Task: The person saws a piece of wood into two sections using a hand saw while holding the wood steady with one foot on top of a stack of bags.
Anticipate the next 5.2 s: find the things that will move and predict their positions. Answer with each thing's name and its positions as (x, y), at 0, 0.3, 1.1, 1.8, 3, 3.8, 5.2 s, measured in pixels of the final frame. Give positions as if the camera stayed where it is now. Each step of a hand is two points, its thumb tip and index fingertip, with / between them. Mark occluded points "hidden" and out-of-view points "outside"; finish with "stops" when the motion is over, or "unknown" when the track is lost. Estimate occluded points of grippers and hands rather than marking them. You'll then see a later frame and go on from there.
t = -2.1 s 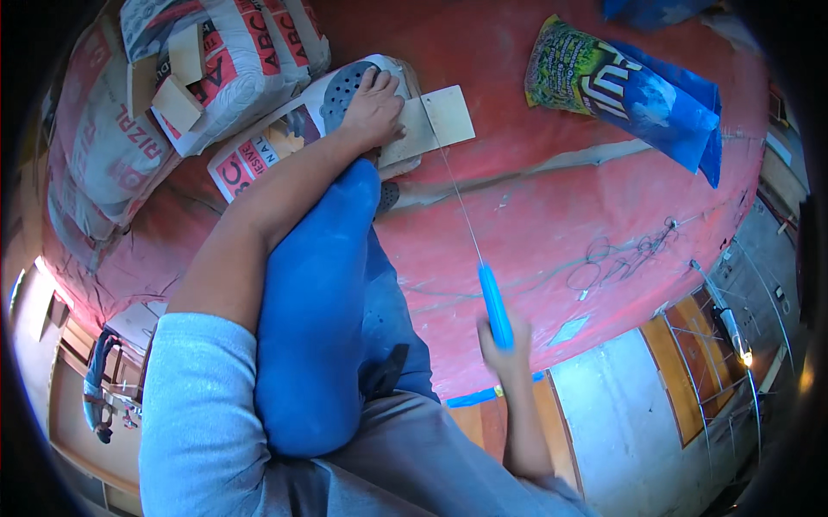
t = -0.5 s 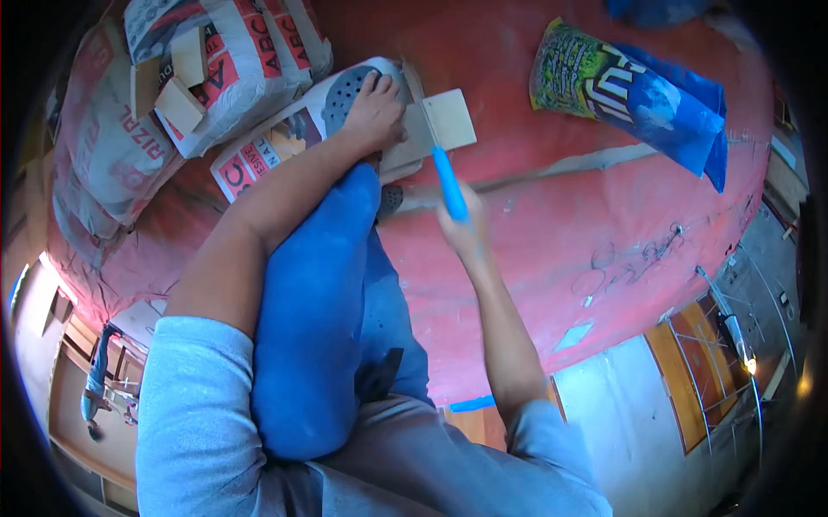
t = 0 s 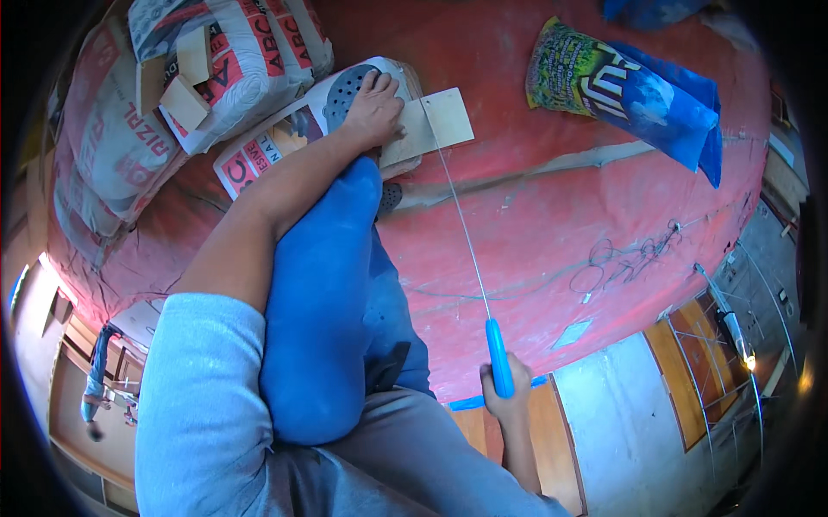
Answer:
hand saw with blue handle: (483, 292) (441, 108) (432, 99) (440, 147) (471, 242) (491, 285) (470, 195)
small pale wood piece: (448, 118) (448, 118) (448, 118) (448, 118) (449, 120) (445, 119) (468, 110)
left hand: (402, 131)/(395, 108) (415, 134)/(409, 111) (414, 129)/(406, 106) (410, 125)/(403, 102) (456, 109)/(455, 93) (454, 106)/(453, 94) (494, 59)/(495, 55)
right hand: (482, 354)/(489, 353) (440, 164)/(446, 162) (433, 142)/(440, 142) (444, 200)/(450, 194) (462, 315)/(468, 309) (477, 356)/(483, 353) (462, 266)/(470, 264)

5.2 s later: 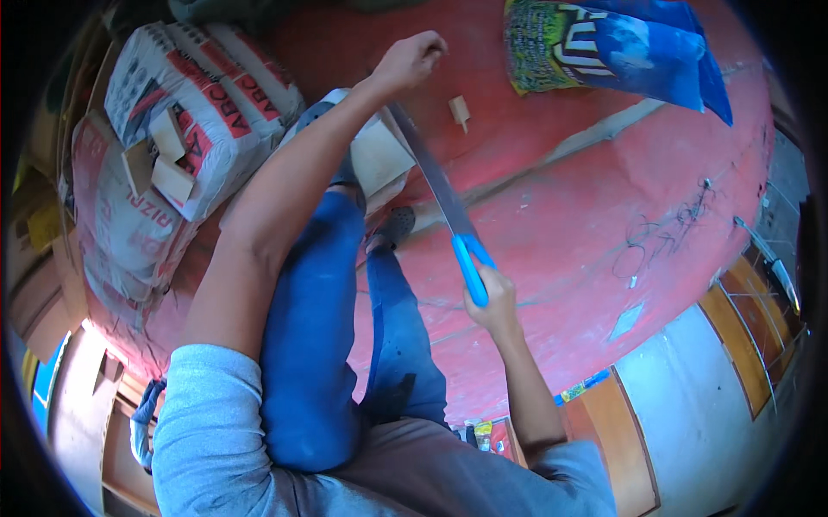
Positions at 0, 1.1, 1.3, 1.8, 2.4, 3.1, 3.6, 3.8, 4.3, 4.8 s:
hand saw with blue handle: (449, 207) (499, 354) (527, 320) (487, 355) (299, 357) (238, 181) (256, 187) stops
small pale wood piece: (459, 111) (459, 111) (459, 111) (459, 111) (459, 111) (459, 111) (459, 111) (453, 116) (445, 137) (445, 133)
left hand: (442, 55)/(444, 51) (291, 335)/(283, 327) (298, 340)/(293, 327) (291, 338)/(284, 327) (308, 366)/(303, 353) (392, 355)/(380, 341) (434, 322)/(411, 306) (429, 324)/(405, 310) (433, 318)/(411, 303) (433, 322)/(413, 309)
right hand: (469, 282)/(477, 279) (517, 356)/(520, 357) (533, 330)/(539, 332) (511, 357)/(518, 361) (371, 397)/(377, 396) (331, 254)/(325, 242) (467, 132)/(469, 143) (445, 113)/(452, 119) (472, 144)/(469, 151) (432, 143)/(439, 146)

